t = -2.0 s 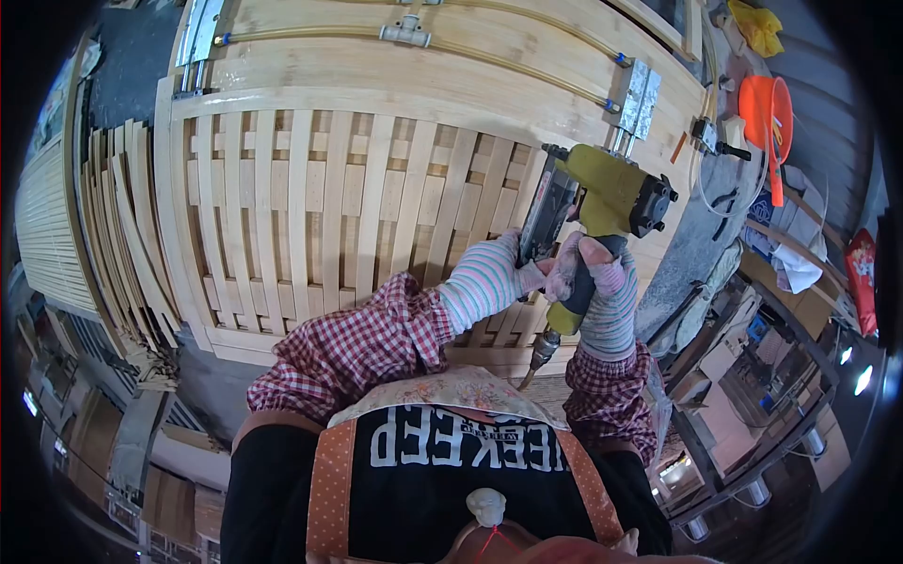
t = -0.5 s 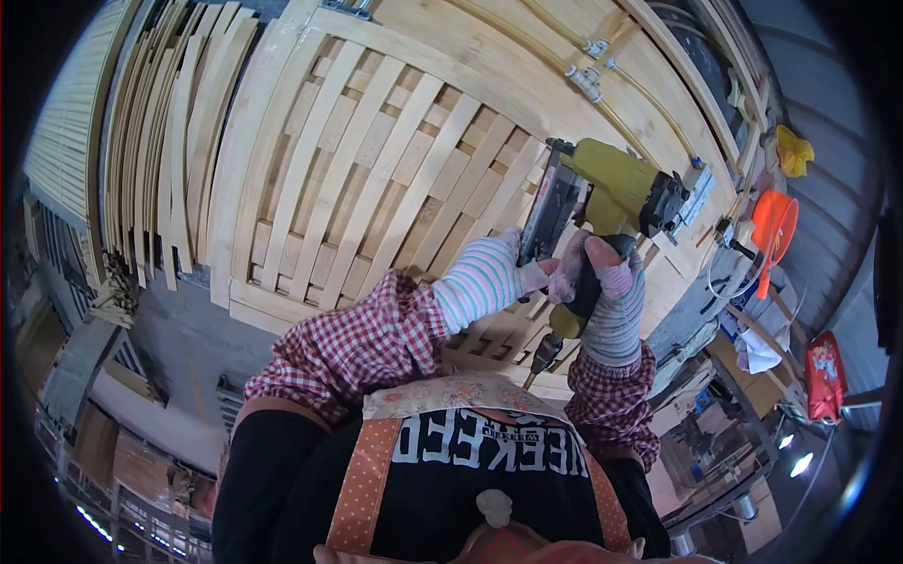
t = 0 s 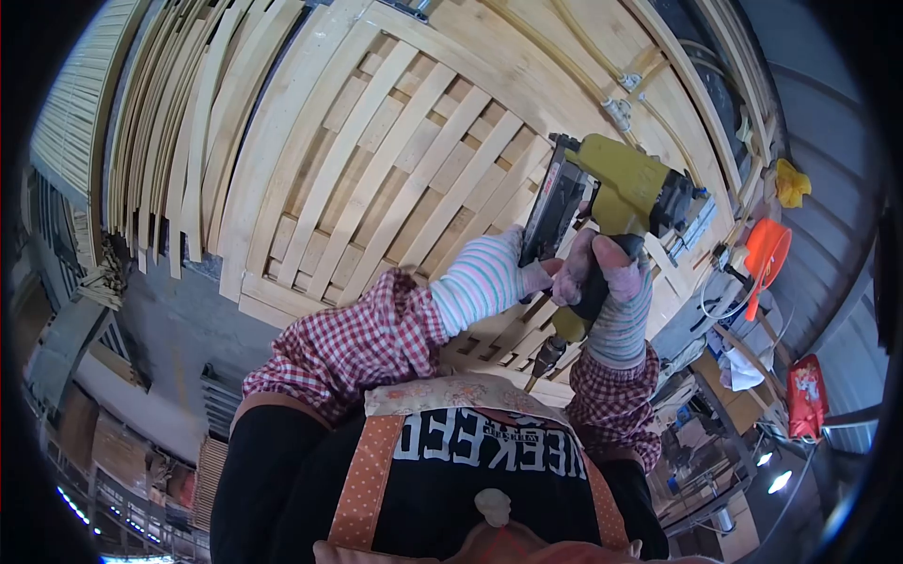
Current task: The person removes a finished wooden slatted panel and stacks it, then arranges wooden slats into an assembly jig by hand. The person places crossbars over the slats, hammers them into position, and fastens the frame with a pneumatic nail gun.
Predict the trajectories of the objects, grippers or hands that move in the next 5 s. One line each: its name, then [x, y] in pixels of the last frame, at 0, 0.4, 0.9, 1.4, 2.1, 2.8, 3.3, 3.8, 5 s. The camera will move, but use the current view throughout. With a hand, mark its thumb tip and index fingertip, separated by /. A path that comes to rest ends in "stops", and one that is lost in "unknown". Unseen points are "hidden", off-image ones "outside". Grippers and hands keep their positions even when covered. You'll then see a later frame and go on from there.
yellow-green pneumatic nail gun: [607, 206] [587, 176] [558, 135] [522, 98] [472, 55] [655, 343] [661, 352] stops
finished wooden slatted panel: [420, 197] [420, 197] [420, 197] [420, 197] [420, 197] [420, 197] [420, 197] [423, 180] [458, 209]
left hand: [555, 271]/[523, 253] [525, 254]/[499, 236] [498, 223]/[474, 208] [462, 196]/[456, 176] [426, 158]/[422, 149] [459, 242]/[457, 229] [418, 345]/[412, 328] [428, 362]/[427, 344] [272, 191]/[257, 159]
right hand: [594, 239]/[579, 242] [565, 212]/[548, 215] [523, 157]/[505, 182] [463, 116]/[451, 132] [390, 68]/[387, 94] [664, 365]/[665, 348] [744, 287]/[744, 282] [634, 225]/[654, 207] [668, 270]/[683, 256]

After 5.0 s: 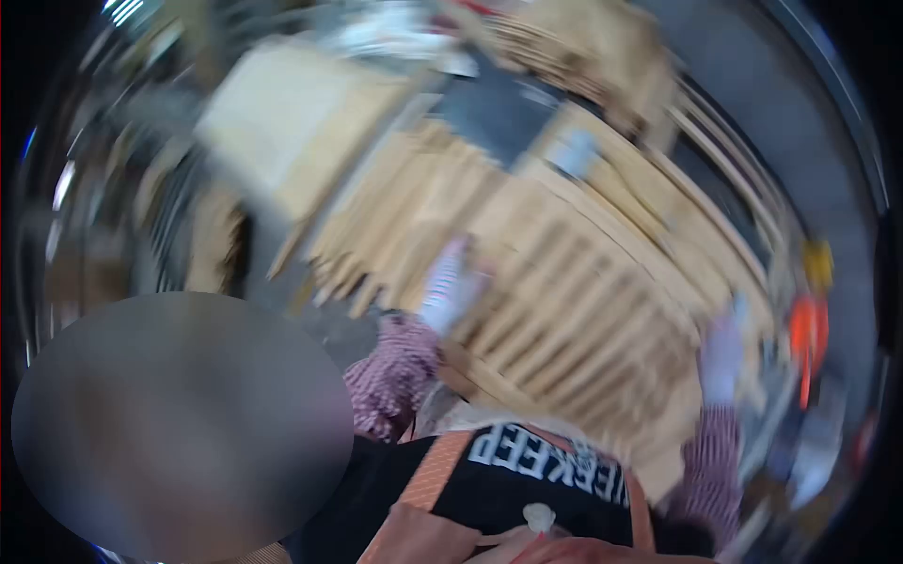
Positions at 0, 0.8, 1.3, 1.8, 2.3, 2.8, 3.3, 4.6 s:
finished wooden slatted panel: [571, 321] [577, 364] [652, 393] [532, 549] outside outside outside hidden
left hand: [484, 269]/[476, 250] [489, 294]/[475, 295] [471, 312]/[496, 300] [588, 459]/[584, 462] [486, 557]/[493, 556] [436, 555]/[450, 550] [403, 487]/[406, 485] [246, 230]/[259, 227]
right hand: [705, 334]/[713, 322] [664, 445]/[678, 425] [656, 495]/[682, 496] outside outside outside [454, 540]/[458, 539] [300, 298]/[304, 291]

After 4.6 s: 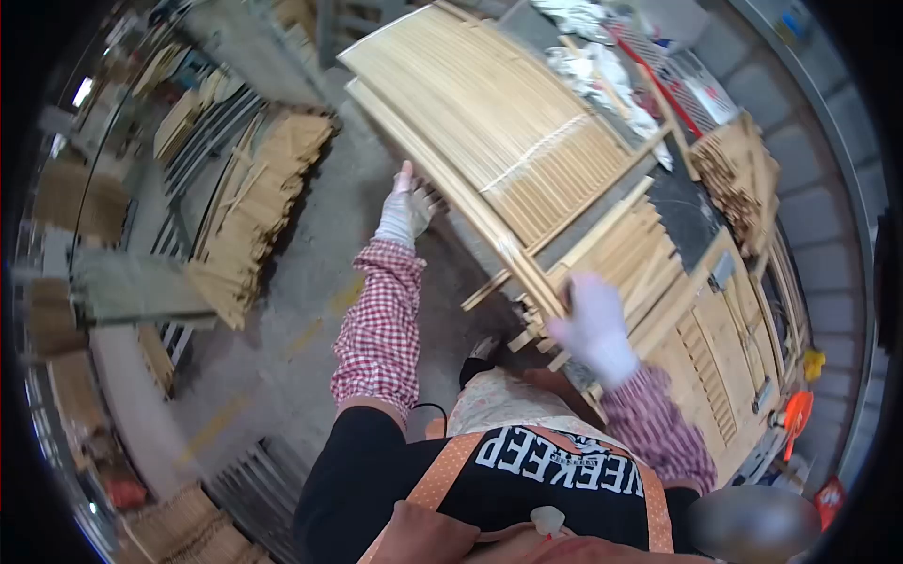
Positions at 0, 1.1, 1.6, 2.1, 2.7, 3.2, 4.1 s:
long wooden rail: [463, 195] [717, 359] stops
long wooden rail: [451, 202] [667, 386] [653, 391] [623, 431] [638, 461] [633, 440] [633, 440]
left hand: [423, 175]/[434, 180] [724, 403]/[720, 391] [704, 421]/[701, 416] [671, 455]/[675, 447] [658, 452]/[666, 449] [653, 451]/[650, 443] [762, 258]/[762, 246]
right hand: [560, 313]/[574, 307] [740, 389]/[749, 380] [730, 408]/[735, 396] [684, 472]/[682, 461] [722, 522]/[721, 520] [708, 501]/[708, 501] [772, 351]/[779, 336]

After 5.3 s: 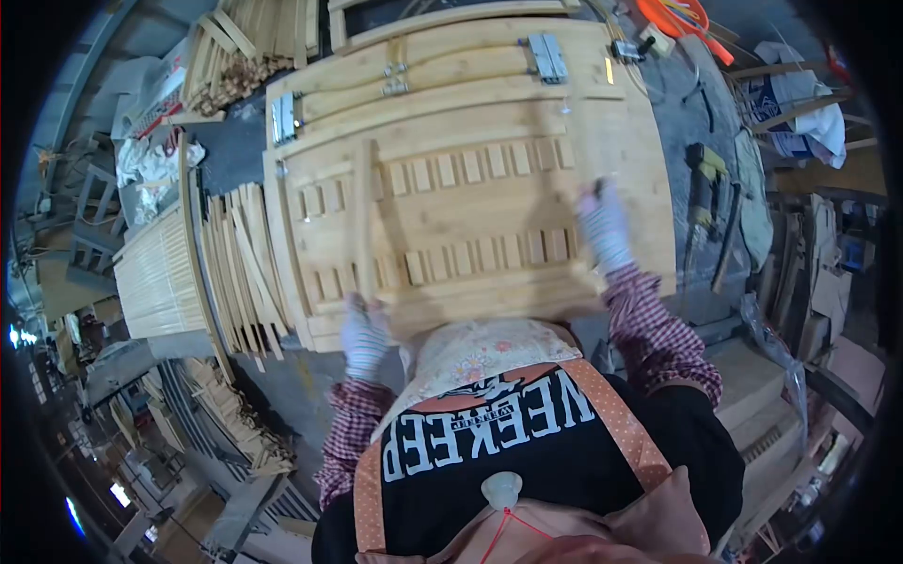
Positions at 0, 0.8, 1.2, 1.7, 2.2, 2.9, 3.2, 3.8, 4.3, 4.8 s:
short wooden crossbar: [364, 226] [293, 243] [297, 232] [304, 218] [295, 241] stops
bundle of wooden slats: hidden hidden hidden hidden [218, 279] [217, 263] [216, 263] [225, 224] [494, 201] [480, 187]
left hand: [372, 310]/[361, 297] [308, 308]/[306, 312] [305, 295]/[307, 297] [288, 185]/[278, 176] [232, 276]/[209, 283] [232, 280]/[220, 279] [215, 280]/[210, 274] [300, 256]/[290, 231] [491, 241]/[501, 233] [478, 250]/[491, 240]
right hand: [578, 199]/[584, 199] [583, 204]/[592, 200] [586, 208]/[594, 203] [584, 218]/[593, 218] [448, 248]/[450, 232] [421, 299]/[419, 281] [417, 310]/[415, 295] [463, 244]/[461, 222] [513, 217]/[527, 217] [572, 197]/[579, 197]

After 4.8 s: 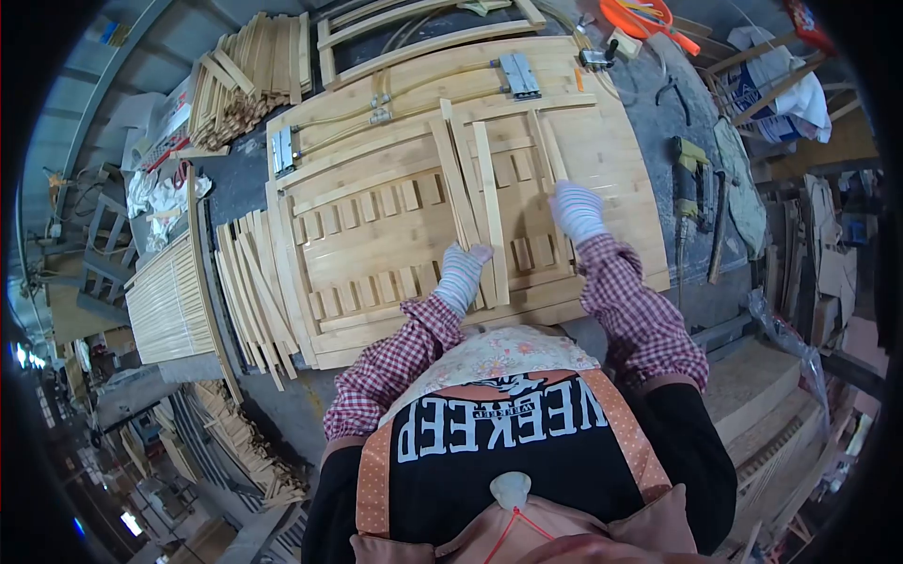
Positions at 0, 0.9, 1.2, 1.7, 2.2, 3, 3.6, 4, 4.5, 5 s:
bundle of wooden slats: [467, 204] [477, 206] [475, 206] [477, 205] [467, 207] [435, 222] [435, 220] [416, 216] [387, 233] [385, 240]
left hand: [470, 265]/[482, 254] [479, 253]/[495, 243] [474, 253]/[488, 244] [482, 251]/[495, 244] [476, 255]/[487, 244] [454, 265]/[455, 254] [456, 257]/[459, 252] [437, 264]/[444, 254] [405, 252]/[415, 254] [388, 266]/[396, 263]
right hand: [551, 202]/[560, 202] [537, 208]/[545, 203] [546, 197]/[550, 199] [535, 203]/[547, 206] [519, 214]/[533, 214] [523, 211]/[532, 219] [510, 211]/[527, 223] [484, 221]/[493, 225] [447, 221]/[456, 220] [414, 238]/[421, 239]

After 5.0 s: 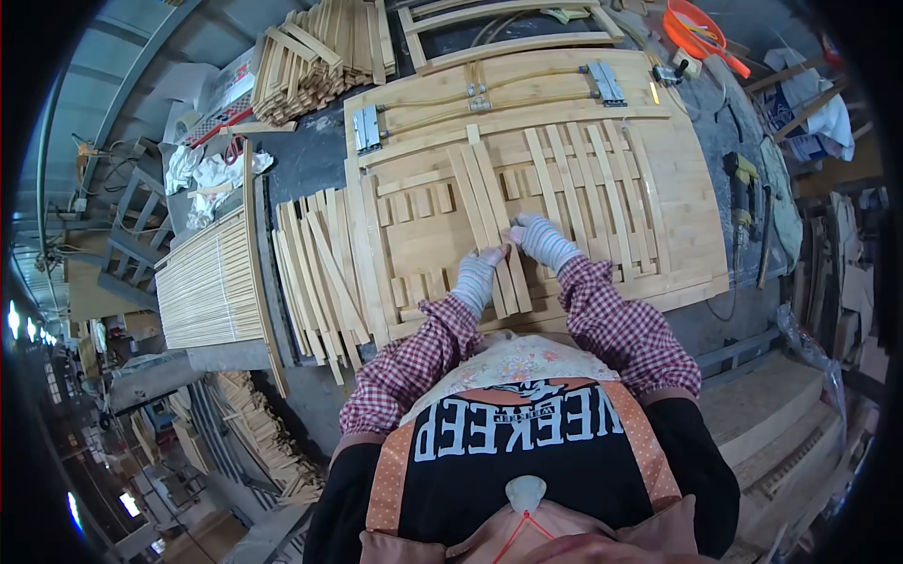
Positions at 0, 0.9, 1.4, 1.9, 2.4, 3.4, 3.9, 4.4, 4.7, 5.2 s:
bundle of wooden slats: [490, 226] [463, 234] [468, 246] [460, 229] [469, 219] [473, 211] stops
bundle of wooden slats: hidden hidden hidden hidden hidden [302, 281] [301, 276] [407, 235] stops
thin wooden slat: hidden hidden hidden hidden hidden hidden hidden hidden [434, 239] [428, 216]
left hand: [488, 252]/[493, 252] [478, 251]/[479, 258] [477, 269]/[477, 276] [456, 242]/[460, 259] [472, 234]/[454, 251] [329, 293]/[313, 298] [315, 305]/[301, 296] [416, 265]/[424, 258] [421, 279]/[422, 267] [410, 269]/[407, 261]
right hand: [518, 226]/[521, 229] [502, 220]/[515, 224] [490, 220]/[505, 228] [489, 227]/[504, 234] [488, 229]/[501, 235] [534, 222]/[544, 193] [458, 263]/[458, 232] [418, 245]/[429, 241] [440, 236]/[453, 236] [406, 251]/[413, 245]

